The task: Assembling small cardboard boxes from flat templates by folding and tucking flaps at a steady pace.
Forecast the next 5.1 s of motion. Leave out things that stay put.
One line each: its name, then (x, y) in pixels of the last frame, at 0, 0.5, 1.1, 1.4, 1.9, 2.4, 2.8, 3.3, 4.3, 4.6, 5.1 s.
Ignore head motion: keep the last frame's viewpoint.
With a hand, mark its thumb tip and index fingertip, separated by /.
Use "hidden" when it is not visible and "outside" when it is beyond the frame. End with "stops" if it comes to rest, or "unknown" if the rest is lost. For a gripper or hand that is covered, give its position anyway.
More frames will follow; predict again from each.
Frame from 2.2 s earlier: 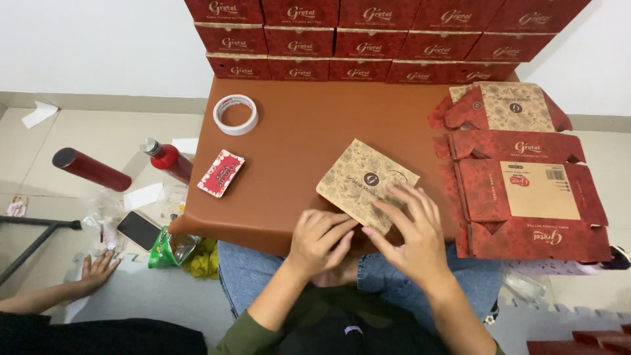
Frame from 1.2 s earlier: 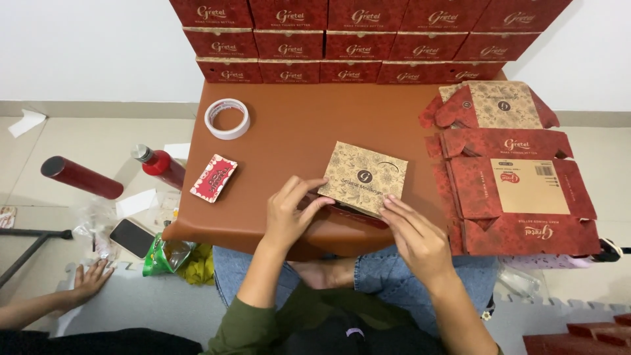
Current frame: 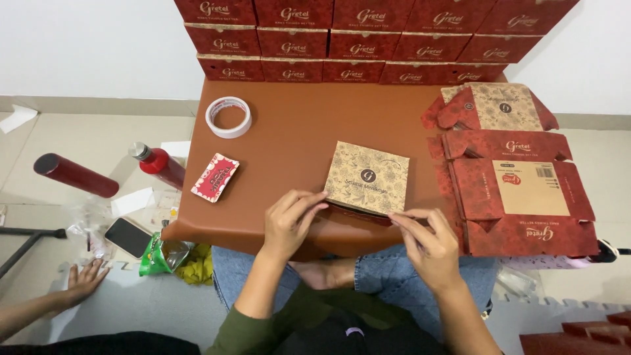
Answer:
red and tan Gretel cardboard box: (367, 180) (368, 183) (358, 163) outside outside outside outside stops
red and tan Gretel box template: (517, 175) (517, 175) (517, 175) (517, 175) (517, 175) (517, 175) (517, 175) (517, 175) (523, 169) (527, 157) (480, 95)
left hand: (324, 203)/(325, 195) (324, 203)/(326, 199) (315, 194)/(317, 183) (288, 56)/(281, 29) outside outside (340, 71)/(331, 44) (472, 231)/(486, 197) (480, 229)/(478, 181) (479, 231)/(478, 179) (462, 231)/(449, 162)
right hand: (400, 219)/(393, 218) (400, 223)/(392, 223) (393, 204)/(390, 192) (388, 64)/(388, 49) outside outside (394, 84)/(417, 23) (465, 249)/(489, 212) (526, 240)/(523, 235) (586, 203)/(581, 209) (617, 156)/(601, 138)

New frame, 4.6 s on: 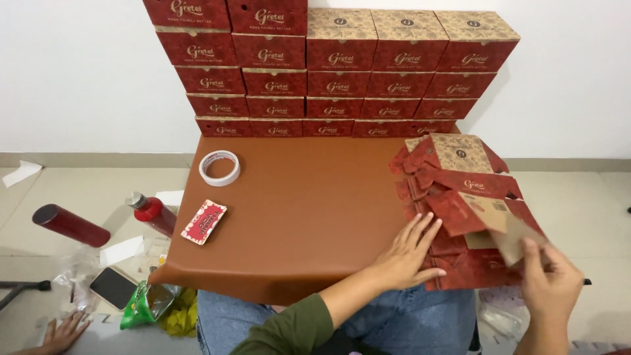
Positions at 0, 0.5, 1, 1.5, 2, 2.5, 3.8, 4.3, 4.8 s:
red and tan Gretel box template: (478, 202) (421, 153) (328, 207) (327, 199) (327, 200) (321, 229) (325, 229) (312, 234) (313, 236)
left hand: (441, 271)/(436, 222) (414, 269)/(396, 209) (289, 270)/(294, 255) (294, 241)/(284, 217) (296, 244)/(292, 229) (269, 265)/(267, 251) (283, 204)/(280, 186) (327, 239)/(312, 211) (327, 244)/(332, 225)
right hand: (529, 242)/(528, 248) (519, 201)/(508, 187) (402, 261)/(403, 253) (306, 271)/(311, 235) (359, 251)/(375, 220) (385, 268)/(383, 252) (356, 250)/(360, 229) (330, 271)/(359, 228) (335, 209)/(335, 191)

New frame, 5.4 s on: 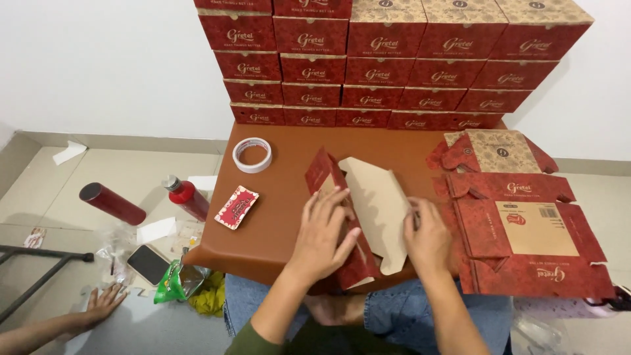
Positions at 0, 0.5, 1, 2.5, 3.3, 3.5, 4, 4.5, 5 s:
red and tan Gretel box template: (357, 219) (339, 226) (344, 226) (357, 167) (362, 183) (360, 181) (360, 180) (355, 181) (355, 180)
left hand: (361, 232)/(352, 220) (307, 247)/(311, 223) (312, 248)/(308, 222) (344, 210)/(346, 197) (348, 251)/(351, 252) (320, 245)/(327, 242) (339, 235)/(340, 228) (353, 245)/(340, 239) (348, 240)/(326, 229)
right hand: (411, 216)/(409, 204) (343, 247)/(345, 213) (338, 193)/(348, 169) (406, 213)/(394, 200) (395, 245)/(383, 229) (391, 246)/(380, 236) (386, 241)/(399, 226) (390, 241)/(385, 219) (385, 198)/(376, 179)

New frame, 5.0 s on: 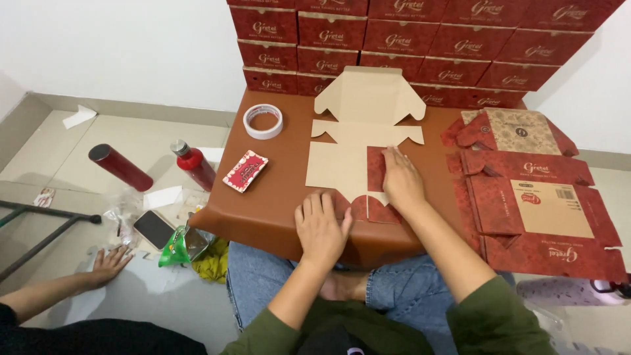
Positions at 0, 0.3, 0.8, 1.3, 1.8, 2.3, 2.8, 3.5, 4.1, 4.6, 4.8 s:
red and tan Gretel box template: (363, 151) (362, 150) (366, 149) (369, 159) (368, 188) (366, 186) (366, 185) (367, 185) (369, 184) (374, 184) (383, 179)
left hand: (353, 209)/(331, 198) (348, 210)/(334, 189) (345, 208)/(349, 184) (359, 174)/(358, 154) (360, 204)/(358, 182) (360, 203)/(358, 181) (358, 197)/(345, 171) (354, 162)/(339, 143) (354, 166)/(348, 141) (347, 137)/(348, 125) (335, 148)/(329, 136)
right hand: (393, 172)/(384, 153) (390, 172)/(384, 154) (389, 172)/(382, 153) (390, 182)/(385, 164) (394, 210)/(384, 189) (393, 191)/(385, 173) (391, 166)/(384, 159) (391, 166)/(387, 149) (396, 141)/(387, 124) (396, 135)/(391, 117) (434, 137)/(426, 123)

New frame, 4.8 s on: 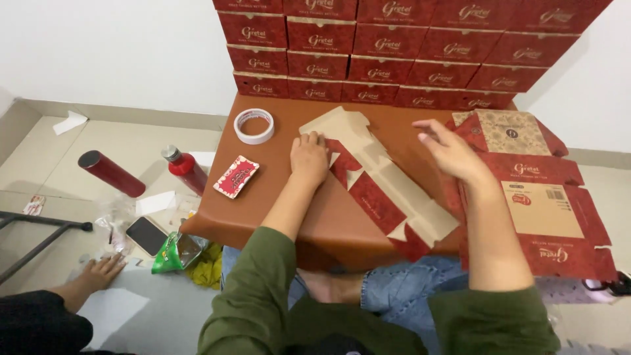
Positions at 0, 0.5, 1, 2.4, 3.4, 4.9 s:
red and tan Gretel box template: (375, 180) (374, 198) (367, 198) (362, 197) (359, 196) (361, 181)
left hand: (327, 150)/(320, 137) (303, 206)/(284, 193) (389, 221)/(388, 201) (382, 229)/(382, 226) (381, 239)/(390, 245) (328, 234)/(321, 236)
right hand: (424, 139)/(415, 126) (455, 250)/(465, 230) (432, 239)/(426, 235) (424, 245)/(422, 244) (454, 235)/(440, 211) (367, 215)/(363, 215)

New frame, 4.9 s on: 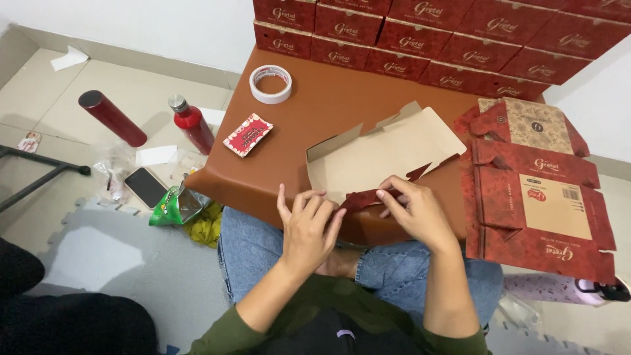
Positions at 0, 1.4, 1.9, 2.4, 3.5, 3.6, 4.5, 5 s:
left hand: (344, 210)/(336, 212) (360, 200)/(357, 193) (356, 198)/(354, 193) (357, 198)/(355, 194) (357, 198)/(357, 196) (358, 198)/(358, 196) (364, 195)/(378, 176) (345, 173)/(351, 173)
right hand: (383, 196)/(379, 196) (418, 177)/(404, 157) (422, 183)/(423, 180) (394, 184)/(392, 184) (401, 187)/(383, 191) (389, 191)/(377, 194) (384, 225)/(390, 205) (411, 212)/(402, 204)

